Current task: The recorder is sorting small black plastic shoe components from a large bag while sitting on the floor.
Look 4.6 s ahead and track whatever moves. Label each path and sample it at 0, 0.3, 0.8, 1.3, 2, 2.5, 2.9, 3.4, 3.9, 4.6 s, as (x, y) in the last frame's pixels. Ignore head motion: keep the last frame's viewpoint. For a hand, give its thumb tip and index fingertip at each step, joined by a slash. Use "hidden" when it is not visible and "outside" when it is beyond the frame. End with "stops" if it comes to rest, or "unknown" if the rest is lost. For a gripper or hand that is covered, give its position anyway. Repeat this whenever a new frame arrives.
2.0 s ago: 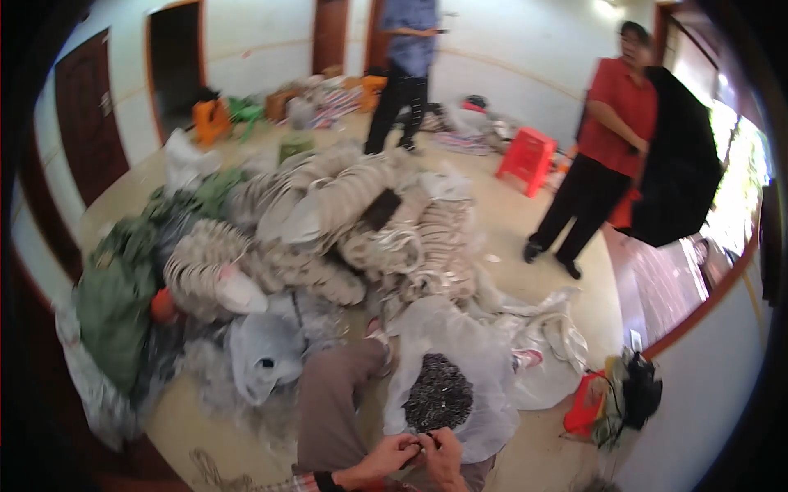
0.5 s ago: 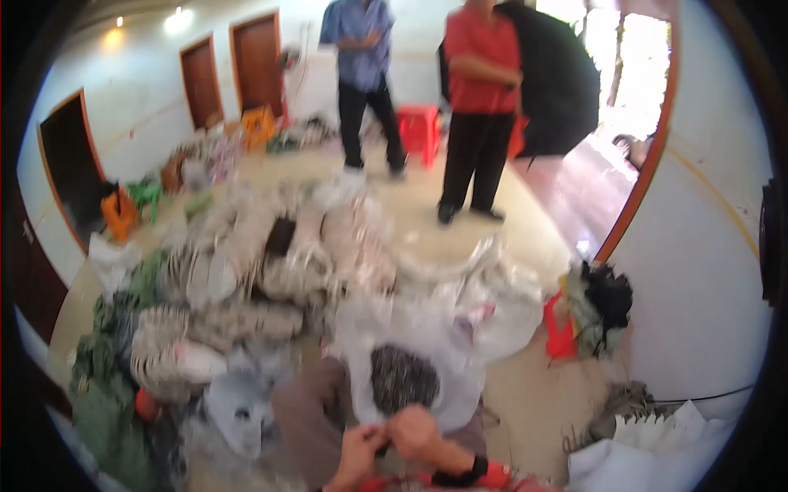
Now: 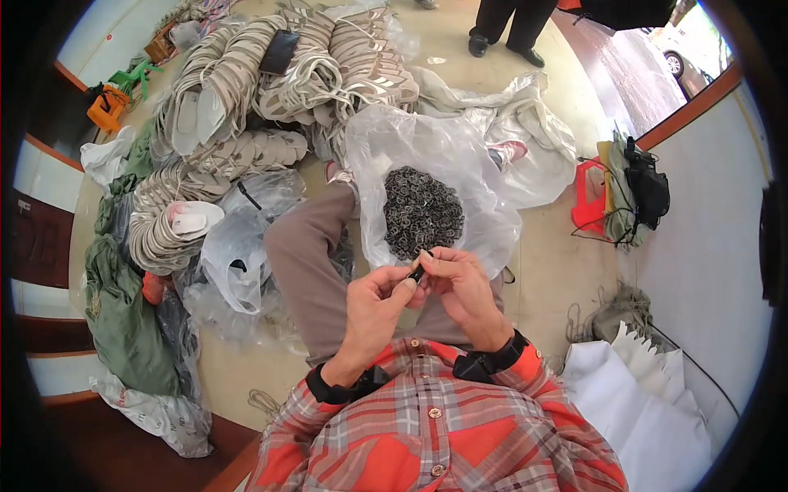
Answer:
black shoe strap: (416, 274) (410, 280) (415, 275) (415, 277) (405, 294) (389, 305) (408, 300) (394, 309) (403, 318) (398, 329)
left hand: (412, 281)/(419, 271) (407, 288)/(412, 279) (408, 280)/(411, 279) (408, 288)/(412, 283) (408, 294)/(412, 287) (406, 296)/(409, 292) (408, 300)/(411, 299) (405, 310)/(407, 294) (405, 325)/(407, 308) (408, 325)/(406, 312)
right hand: (427, 253)/(422, 263) (420, 259)/(416, 272) (417, 259)/(415, 273) (425, 256)/(421, 269) (422, 272)/(421, 279) (405, 286)/(419, 288) (411, 282)/(421, 297) (408, 330)/(420, 324) (421, 343)/(427, 338) (419, 333)/(431, 330)

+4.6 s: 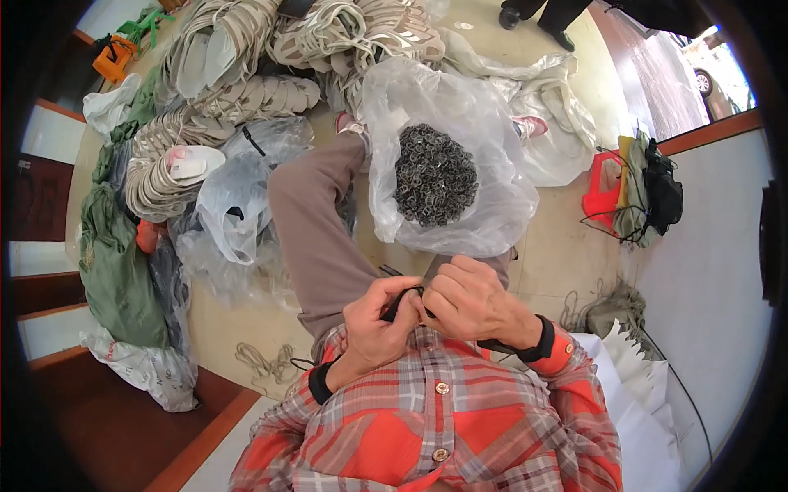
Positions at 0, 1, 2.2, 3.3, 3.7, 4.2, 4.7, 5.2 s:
black shoe strap: (401, 295) (398, 274) (377, 253) (386, 271) (386, 274) (396, 266) (398, 258) (344, 236)
left hand: (412, 293)/(412, 278) (396, 279)/(404, 261) (393, 269)/(397, 247) (403, 288)/(407, 269) (405, 288)/(409, 269) (397, 274)/(395, 254) (384, 247)/(395, 252) (295, 219)/(311, 218)
right hand: (422, 302)/(437, 301) (422, 301)/(419, 287) (407, 266)/(411, 245) (413, 276)/(416, 265) (405, 279)/(404, 258) (405, 273)/(404, 263) (408, 246)/(411, 242) (360, 253)/(365, 246)

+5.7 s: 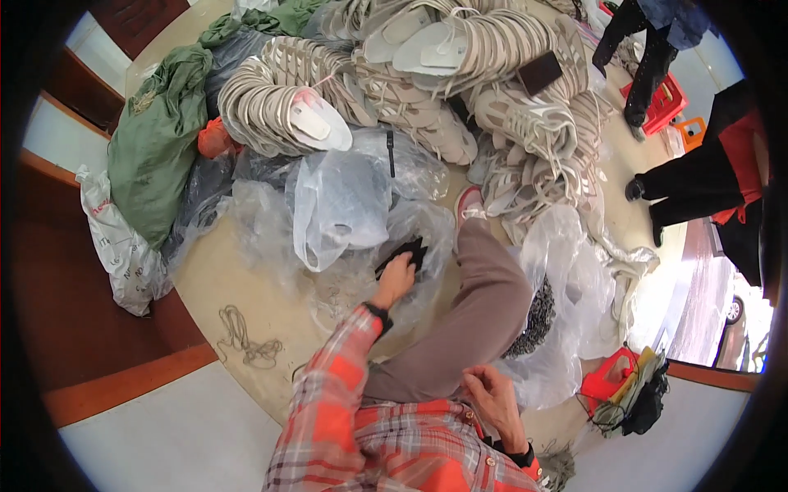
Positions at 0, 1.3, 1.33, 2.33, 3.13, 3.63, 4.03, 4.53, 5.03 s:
black shoe strap: hidden hidden hidden hidden (507, 412) (526, 399) (520, 406) (508, 393) (502, 385)
small metal buckle: hidden hidden hidden hidden hidden (535, 355) (523, 382) (515, 387) (508, 392)
left hand: (410, 262)/(407, 256) (272, 212)/(268, 203) (271, 214)/(266, 206) (511, 368)/(510, 363) (501, 302)/(499, 297) (535, 358)/(541, 345) (520, 383)/(528, 372) (502, 402)/(516, 391) (497, 393)/(507, 384)
right hand: (468, 378)/(465, 375) (473, 365)/(472, 360) (474, 367)/(472, 362) (525, 416)/(521, 400) (512, 404)/(508, 393) (534, 386)/(532, 371) (524, 400)/(519, 390) (515, 403)/(515, 391) (510, 404)/(504, 400)

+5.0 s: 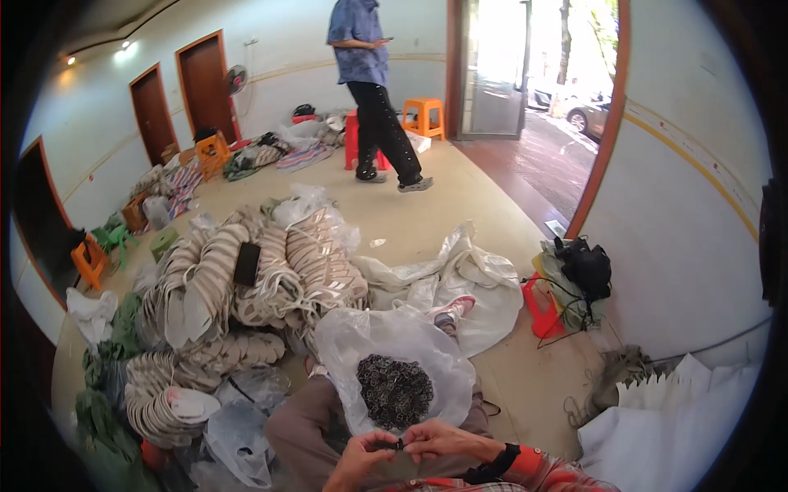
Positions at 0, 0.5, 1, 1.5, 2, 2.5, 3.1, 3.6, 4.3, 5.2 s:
black shoe strap: (388, 445) (381, 444) (379, 449) (377, 448) hidden hidden hidden (394, 452) (399, 451) (398, 460)
right hand: (407, 448)/(405, 450) (389, 452)/(390, 438) (391, 448)/(396, 442) (388, 445)/(391, 439) (391, 450)/(395, 446) (388, 451)/(393, 446) (385, 452)/(392, 446) (395, 424)/(399, 431) (397, 423)/(403, 433) (394, 442)/(398, 434)

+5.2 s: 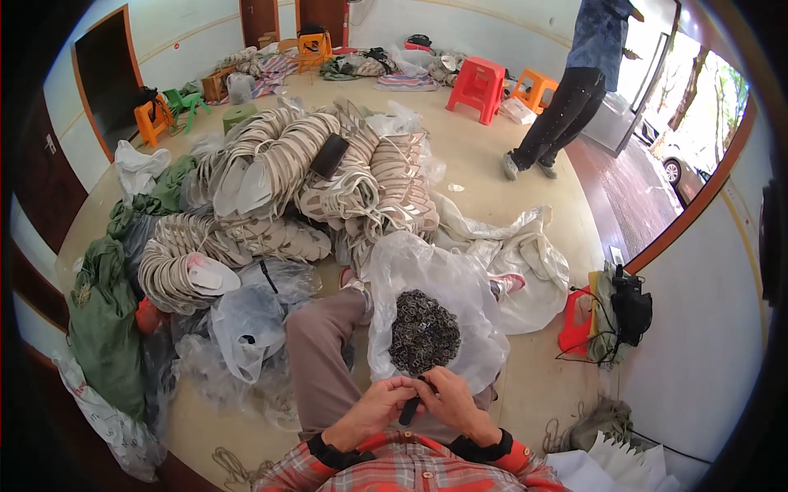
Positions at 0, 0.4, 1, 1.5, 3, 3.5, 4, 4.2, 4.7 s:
black shoe strap: (410, 407) (408, 409) (404, 402) (399, 405) (412, 395) (410, 404) (422, 396) (425, 396) (399, 403)
right hand: (416, 387)/(422, 381) (410, 388)/(416, 386) (413, 387)/(418, 387) (405, 387)/(412, 386) (429, 368)/(430, 382) (428, 373)/(428, 389) (436, 370)/(438, 387) (436, 375)/(437, 391) (418, 398)/(422, 396)

